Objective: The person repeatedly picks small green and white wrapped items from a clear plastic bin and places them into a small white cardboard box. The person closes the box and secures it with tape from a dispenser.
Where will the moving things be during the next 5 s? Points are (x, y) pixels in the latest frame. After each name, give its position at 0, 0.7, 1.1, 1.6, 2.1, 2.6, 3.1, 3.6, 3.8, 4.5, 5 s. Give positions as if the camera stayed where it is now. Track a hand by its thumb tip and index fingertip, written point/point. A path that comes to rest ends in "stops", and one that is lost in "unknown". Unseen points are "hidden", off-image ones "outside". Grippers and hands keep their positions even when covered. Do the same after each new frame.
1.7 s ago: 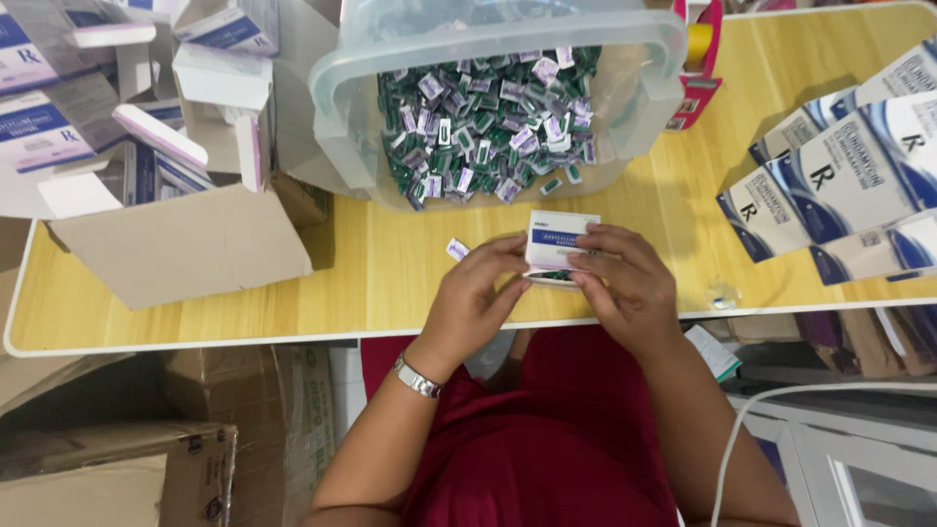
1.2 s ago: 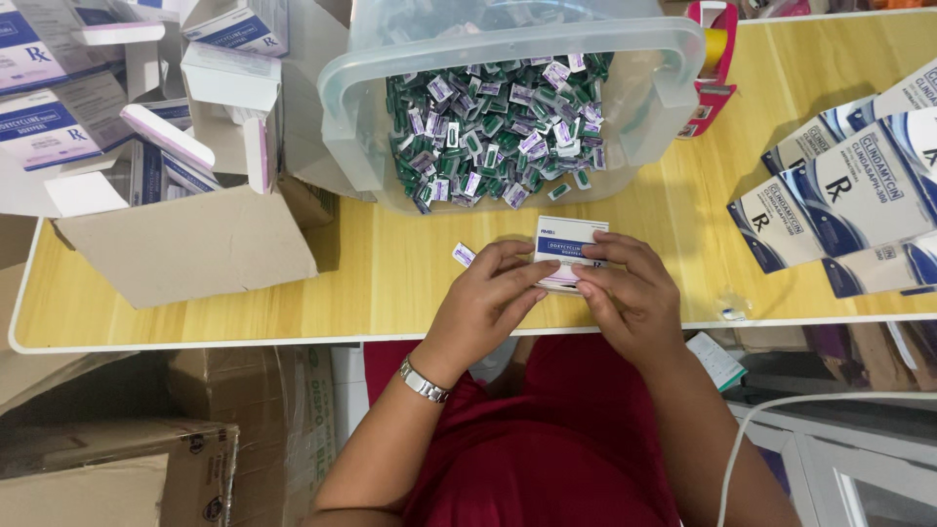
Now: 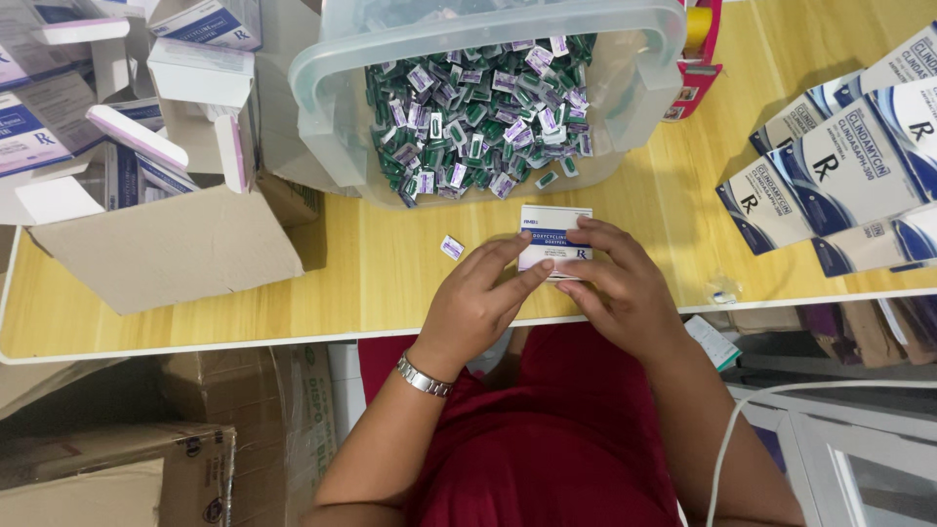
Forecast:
small white and blue cardboard box: (555, 243) (556, 240) (551, 241) (552, 241) (555, 241) (550, 246) (558, 260) (562, 261) (552, 266) (555, 269) (535, 244)
left hand: (527, 286)/(554, 259) (542, 285)/(548, 264) (538, 285)/(543, 270) (540, 287)/(547, 267) (555, 302)/(537, 233) (563, 293)/(544, 215) (559, 281)/(537, 211) (536, 279)/(514, 200) (562, 298)/(525, 206) (563, 323)/(553, 234) (543, 288)/(554, 249)
right hand: (560, 286)/(561, 266) (555, 285)/(563, 271) (553, 285)/(566, 273) (566, 284)/(585, 265) (591, 268)/(616, 238) (584, 278)/(606, 240) (554, 310)/(575, 230) (556, 302)/(580, 230) (556, 308)/(576, 234) (555, 303)/(552, 280) (725, 35)/outside

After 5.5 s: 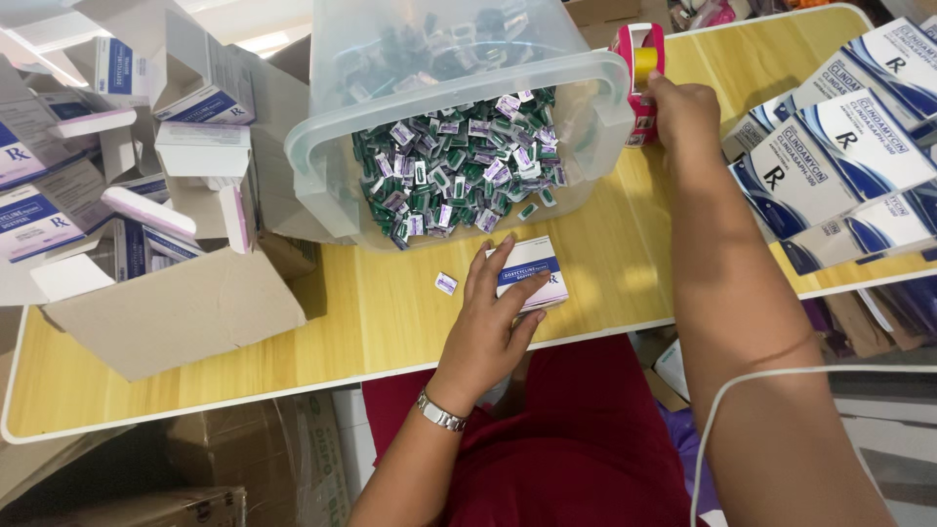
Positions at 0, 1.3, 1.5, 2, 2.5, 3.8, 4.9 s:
red tape dispenser with yellow roll: (640, 82) (645, 86) (645, 88) (649, 95) (641, 101) (655, 92) (656, 99)
left hand: (542, 317)/(547, 277) (543, 315)/(546, 273) (543, 314)/(546, 274) (544, 315)/(548, 276) (545, 316)/(548, 276) (547, 314)/(551, 274) (548, 310)/(516, 253)
right hand: (644, 46)/(632, 82) (653, 50)/(652, 59) (651, 59)/(656, 69) (680, 52)/(679, 58) (655, 73)/(658, 85) (666, 90)/(693, 96) (650, 153)/(677, 142)

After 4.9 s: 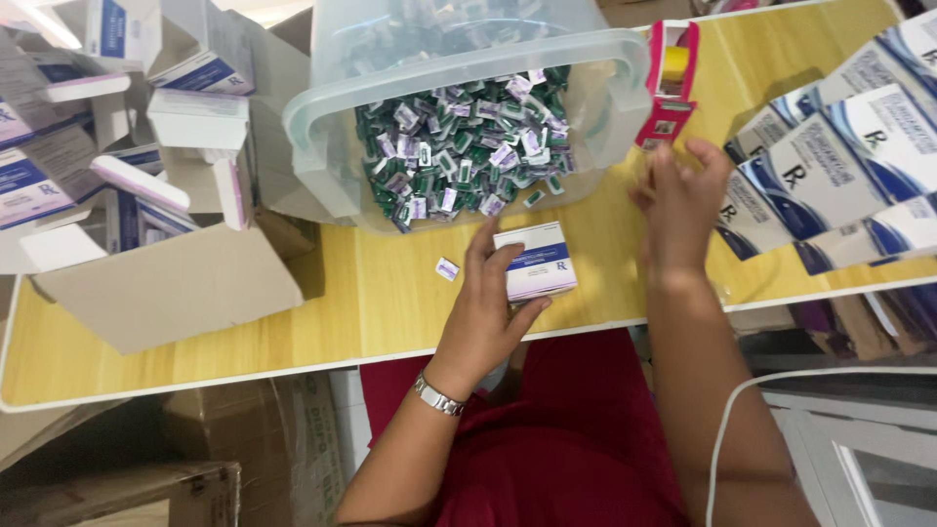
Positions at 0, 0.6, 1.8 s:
left hand: (549, 300)/(519, 241) (553, 309)/(528, 257) (564, 313)/(567, 272)
right hand: (661, 143)/(690, 132) (579, 292)/(603, 268) (574, 302)/(600, 289)

